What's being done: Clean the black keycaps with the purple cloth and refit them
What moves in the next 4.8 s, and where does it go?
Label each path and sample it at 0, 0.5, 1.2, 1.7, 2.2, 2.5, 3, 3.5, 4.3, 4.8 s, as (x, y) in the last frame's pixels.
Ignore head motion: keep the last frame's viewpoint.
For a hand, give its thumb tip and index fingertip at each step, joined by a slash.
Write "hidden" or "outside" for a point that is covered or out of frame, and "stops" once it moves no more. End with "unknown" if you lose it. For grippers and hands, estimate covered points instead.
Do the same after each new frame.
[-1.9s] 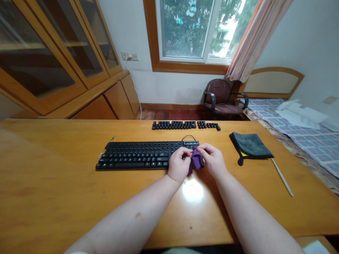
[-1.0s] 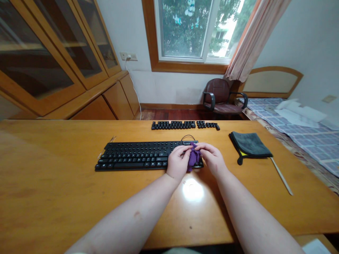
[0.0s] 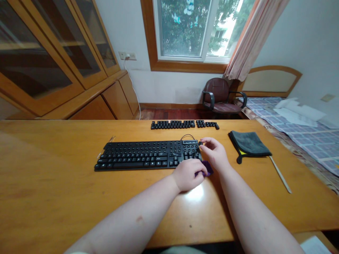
purple cloth: (207, 169) (208, 179) (208, 178) (208, 178) (208, 179) (208, 179) (209, 179) (209, 179) (208, 178) (207, 174)
small black keycap: (200, 143) (196, 150) (194, 152) (194, 152) (194, 152) (195, 152) (194, 152) (194, 153) hidden hidden
right hand: (201, 146)/(202, 143) (197, 152)/(195, 150) (195, 154)/(193, 153) (196, 152)/(193, 152) (195, 150)/(194, 152) (195, 149)/(194, 152) (195, 150)/(194, 153) (194, 150)/(194, 153) (193, 150)/(197, 149) (217, 140)/(219, 138)

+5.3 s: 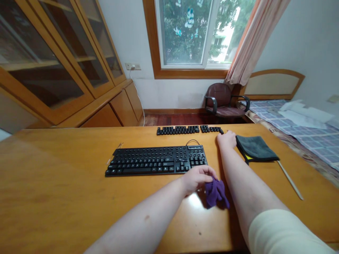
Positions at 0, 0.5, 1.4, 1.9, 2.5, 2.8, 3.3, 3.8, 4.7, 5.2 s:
purple cloth: (216, 193) (207, 174) (195, 165) (194, 164) (197, 164) (197, 165) (202, 165) (202, 164) (200, 164) (201, 170)
long black keycap: (221, 132) (224, 133) (200, 154) (196, 153) (198, 152) (199, 152) hidden hidden hidden hidden
left hand: (214, 182)/(214, 178) (197, 162)/(199, 160) (201, 158)/(200, 153) (191, 150)/(195, 149) (195, 152)/(193, 150) (195, 152)/(195, 153) (201, 158)/(201, 150) (201, 157)/(203, 152) (198, 159)/(199, 154) (197, 160)/(200, 155)
right hand: (221, 134)/(228, 132) (223, 135)/(225, 135) (198, 161)/(201, 160) (203, 154)/(198, 151) (200, 157)/(201, 152) (196, 161)/(197, 149) (204, 153)/(203, 153) (201, 156)/(202, 149) (198, 157)/(200, 150) (203, 152)/(199, 153)

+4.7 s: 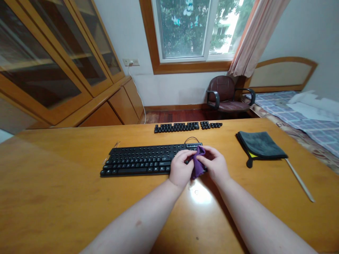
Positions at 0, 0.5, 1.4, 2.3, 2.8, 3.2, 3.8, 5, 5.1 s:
purple cloth: (198, 164) (200, 170) (196, 159) (194, 159) (205, 171) (203, 169) stops
long black keycap: hidden hidden hidden (201, 150) (215, 137) (206, 152) (203, 155) stops
left hand: (196, 159)/(197, 153) (195, 160)/(199, 154) (192, 153)/(193, 149) (185, 154)/(185, 145) (204, 169)/(205, 168) (204, 169)/(200, 156) stops
right hand: (196, 157)/(198, 148) (202, 151)/(198, 152) (199, 154)/(200, 144) (198, 154)/(203, 144) (212, 141)/(214, 134) (208, 157)/(205, 149) (204, 159)/(202, 151) (204, 156)/(201, 151) (205, 154)/(202, 148)

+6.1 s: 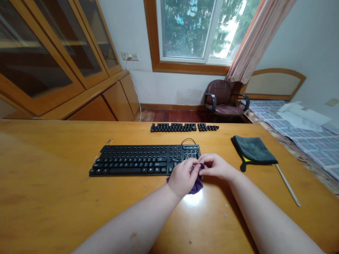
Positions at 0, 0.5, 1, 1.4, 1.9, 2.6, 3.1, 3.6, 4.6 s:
purple cloth: (197, 182) (219, 163) (219, 151) (220, 150) (220, 153) (205, 164) (201, 164) (203, 163) (192, 168)
small black keycap: hidden hidden hidden (218, 131) (221, 133) (209, 144) (214, 142) (219, 140) (199, 155)
left hand: (197, 166)/(200, 166) (197, 167)/(201, 162) (196, 166)/(201, 164) (196, 166)/(202, 164) (196, 165)/(202, 164) (205, 172)/(200, 152) (197, 164)/(197, 167) (193, 159)/(196, 158) (194, 158)/(191, 151)
right hand: (201, 174)/(200, 170) (229, 144)/(227, 141) (217, 132)/(221, 127) (216, 133)/(217, 127) (217, 133)/(218, 133) (213, 146)/(211, 143) (217, 144)/(213, 142) (221, 140)/(220, 144) (200, 161)/(198, 152)

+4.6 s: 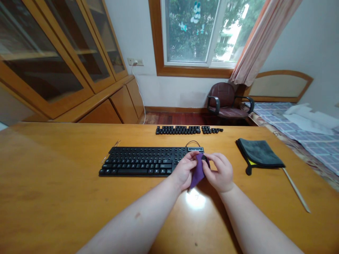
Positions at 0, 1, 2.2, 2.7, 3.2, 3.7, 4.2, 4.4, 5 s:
left hand: (200, 160)/(196, 153) (196, 158)/(194, 153) (201, 162)/(200, 155) (199, 162)/(199, 155) (198, 161)/(199, 156) (195, 160)/(197, 157) (196, 163)/(201, 160) (195, 163)/(200, 160) (194, 159)/(195, 155)
right hand: (205, 163)/(203, 155) (205, 162)/(208, 161) (204, 156)/(202, 155) (203, 158)/(201, 156) (202, 159)/(201, 157) (201, 161)/(199, 155) (203, 156)/(198, 159) (199, 159)/(198, 159) (202, 158)/(198, 153)

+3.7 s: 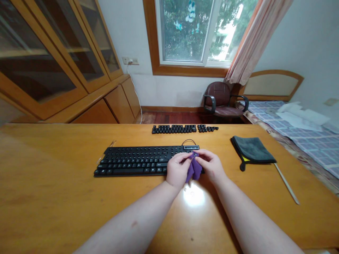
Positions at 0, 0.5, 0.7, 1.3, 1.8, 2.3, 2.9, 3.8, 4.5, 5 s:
purple cloth: (194, 168) (197, 169) (195, 169) (194, 165) (192, 166) (203, 186) (207, 192) stops
small black keycap: hidden hidden hidden (195, 156) (196, 156) (205, 147) (196, 153) stops
left hand: (190, 158)/(193, 155) (192, 161)/(196, 158) (191, 161)/(195, 157) (189, 157)/(191, 153) (189, 157)/(191, 153) (200, 177)/(205, 180) (206, 192)/(207, 194) stops
right hand: (196, 158)/(194, 153) (198, 154)/(194, 157) (194, 157)/(194, 157) (197, 156)/(193, 151) (194, 160)/(195, 153) (205, 150)/(204, 146) (197, 155)/(194, 153) (198, 154)/(196, 152) (197, 156)/(194, 154) (197, 156)/(194, 154)

